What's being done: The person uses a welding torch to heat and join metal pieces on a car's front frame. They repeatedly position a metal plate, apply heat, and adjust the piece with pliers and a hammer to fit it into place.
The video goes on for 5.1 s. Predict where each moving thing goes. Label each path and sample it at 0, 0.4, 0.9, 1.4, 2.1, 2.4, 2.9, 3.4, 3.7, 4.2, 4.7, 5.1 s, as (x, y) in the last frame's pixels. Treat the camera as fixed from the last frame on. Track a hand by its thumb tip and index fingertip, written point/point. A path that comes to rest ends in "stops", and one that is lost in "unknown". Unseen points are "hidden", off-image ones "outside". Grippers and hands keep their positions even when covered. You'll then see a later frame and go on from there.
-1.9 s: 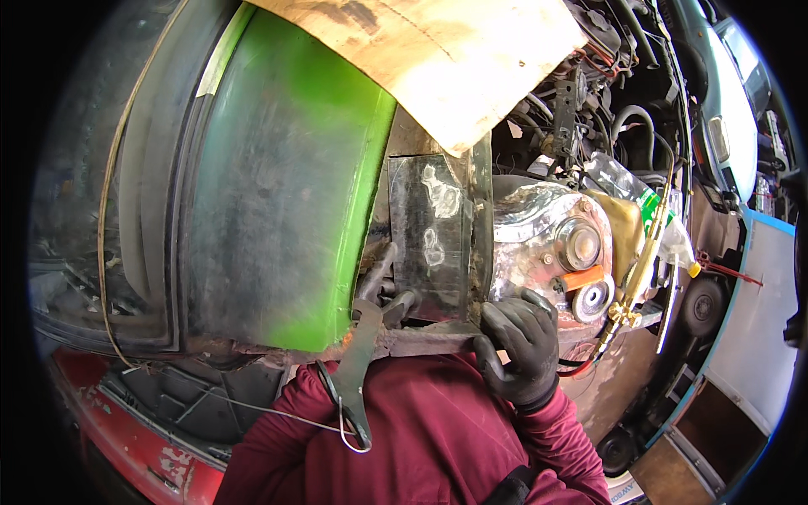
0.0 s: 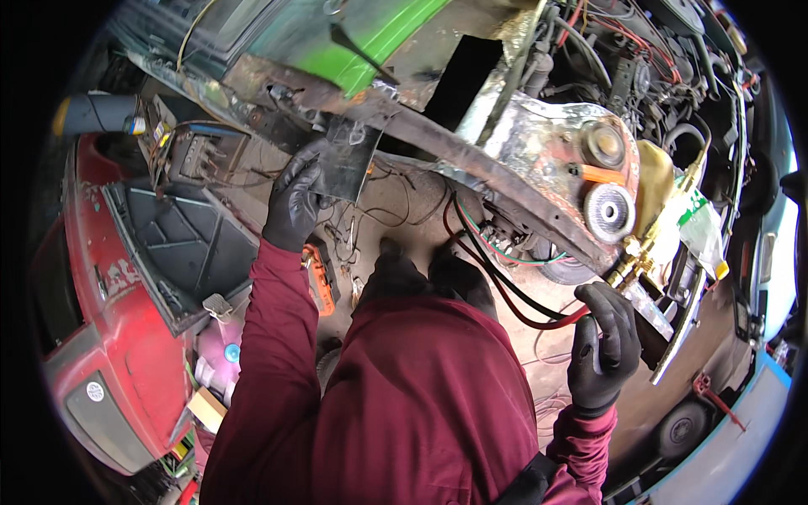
galvanized sheet metal plate: (351, 151) (344, 217) (373, 262) (382, 245) (355, 217) (345, 223) (331, 229) (320, 281) (320, 283) (359, 185) (396, 146) (436, 100)
teal-handled tin snips: hidden hidden hidden (402, 173) (402, 173) (406, 169) (394, 167) (369, 263) (351, 309) hidden (776, 358) (682, 122)
left hand: (315, 163)/(325, 141) (296, 241)/(311, 226) (352, 291)/(359, 283) (376, 263)/(381, 257) (346, 240)/(349, 233) (336, 250)/(340, 242) (325, 258)/(328, 250) (307, 320)/(311, 310) (293, 321)/(302, 313) (318, 214)/(328, 197) (354, 168)/(364, 141) (375, 142)/(379, 136)
right hand: (582, 321)/(585, 293) (430, 300)/(426, 280) (406, 241)/(406, 246) (426, 212)/(429, 205) (421, 188)/(425, 173) (418, 188)/(420, 172) (412, 163)/(413, 154) (383, 255)/(387, 243) (404, 318)/(381, 289) outside/(676, 449) (665, 301)/(669, 246) (588, 175)/(590, 160)

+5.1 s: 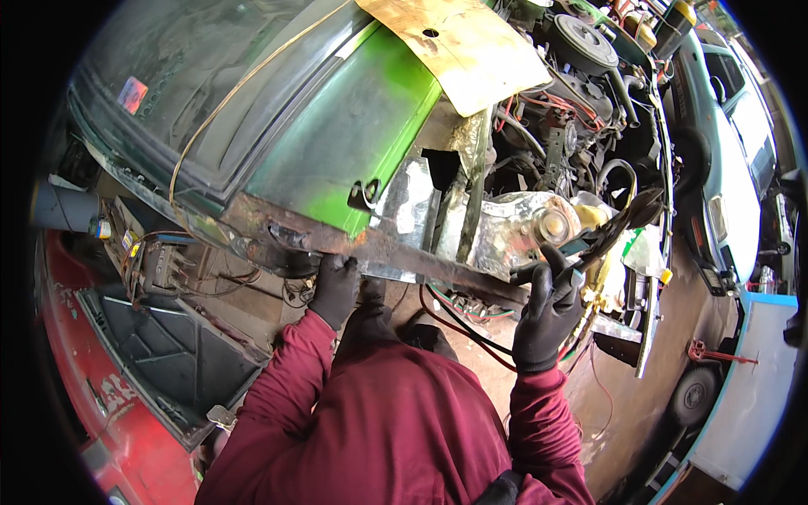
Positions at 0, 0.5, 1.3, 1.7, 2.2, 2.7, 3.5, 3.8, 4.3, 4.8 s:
galvanized sheet metal plate: (404, 212) (436, 219) (446, 227) (447, 230) (447, 232) (445, 235) (446, 235) (452, 238) (447, 239) (442, 245)
teal-handled tin snips: (609, 237) (574, 221) (564, 216) (561, 214) (561, 212) (561, 212) (564, 215) (563, 213) stops
left hand: (360, 260)/(360, 253) (388, 243)/(393, 227) (407, 259)/(406, 239) (407, 262)/(404, 241) (407, 263)/(399, 241) (406, 264)/(395, 241) (410, 264)/(398, 243) (411, 265)/(406, 250) (411, 271)/(402, 236) (363, 268)/(384, 260)
right hand: (546, 268)/(544, 249) (522, 275)/(525, 258) (521, 278)/(525, 264) (522, 279)/(528, 267) (520, 278)/(525, 265) (518, 275)/(525, 268) (521, 281)/(529, 271) (522, 282)/(531, 272) (519, 278)/(528, 268) (527, 274)/(530, 261)

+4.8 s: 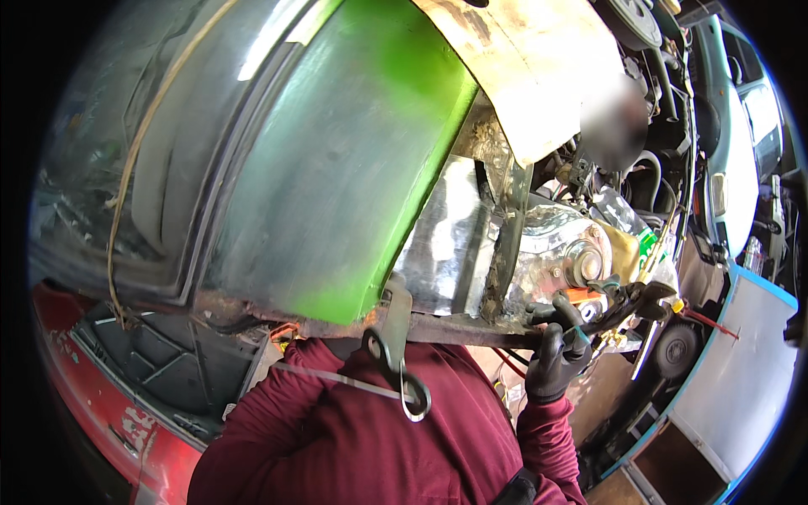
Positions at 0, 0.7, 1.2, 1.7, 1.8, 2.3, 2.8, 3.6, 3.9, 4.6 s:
galvanized sheet metal plate: (447, 240) (357, 309) (364, 322) (362, 305) (360, 300) (317, 359) (329, 438) (294, 442) (314, 481) (456, 483)
teal-handled tin snips: (621, 307) (630, 367) (529, 310) (534, 311) (532, 308) (582, 364) (530, 427) (431, 445) (443, 474) (433, 467)
left hand: (359, 272)/(382, 260) (322, 329)/(326, 300) (338, 354)/(338, 333) (350, 331)/(349, 316) (351, 325)/(350, 309) (325, 377)/(320, 361) (294, 442)/(333, 425) (263, 431)/(300, 431) (280, 483)/(317, 477) (432, 503)/(463, 478)
right hand: (554, 327)/(556, 299) (598, 428)/(591, 427) (552, 339)/(559, 313) (552, 326)/(566, 299) (549, 320)/(569, 294) (554, 396)/(575, 370) (528, 447)/(522, 425) (453, 489)/(427, 453) (436, 495)/(417, 483) (443, 489)/(438, 485)

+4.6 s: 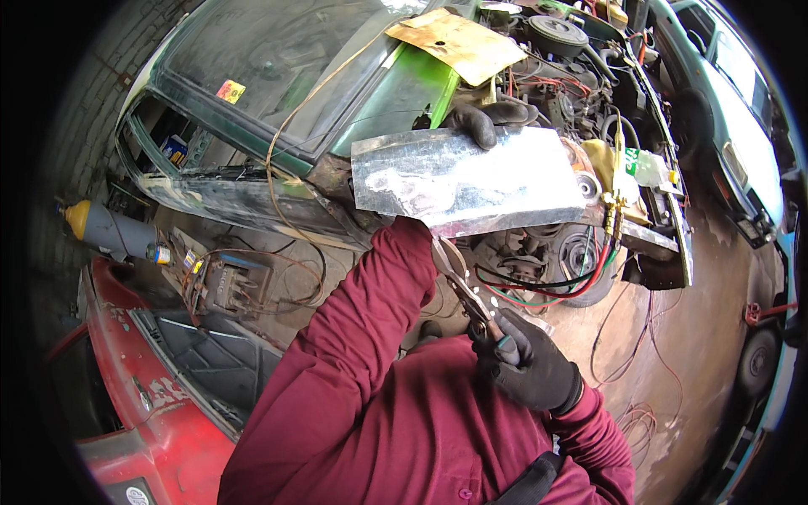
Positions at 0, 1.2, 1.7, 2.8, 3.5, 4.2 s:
galvanized sheet metal plate: (465, 181) (476, 173) (483, 177) (485, 190) (482, 175) (459, 177)
teal-handled tin snips: (473, 299) (476, 286) (477, 286) (482, 287) (483, 273) (464, 279)
left hand: (435, 144)/(462, 156) (467, 143)/(490, 155) (479, 144)/(501, 157) (479, 159)/(507, 169) (482, 155)/(510, 160) (506, 222)/(502, 212)
right hand: (493, 363)/(484, 345) (492, 351)/(487, 335) (495, 355)/(492, 338) (502, 357)/(495, 335) (496, 345)/(495, 334) (480, 346)/(477, 332)

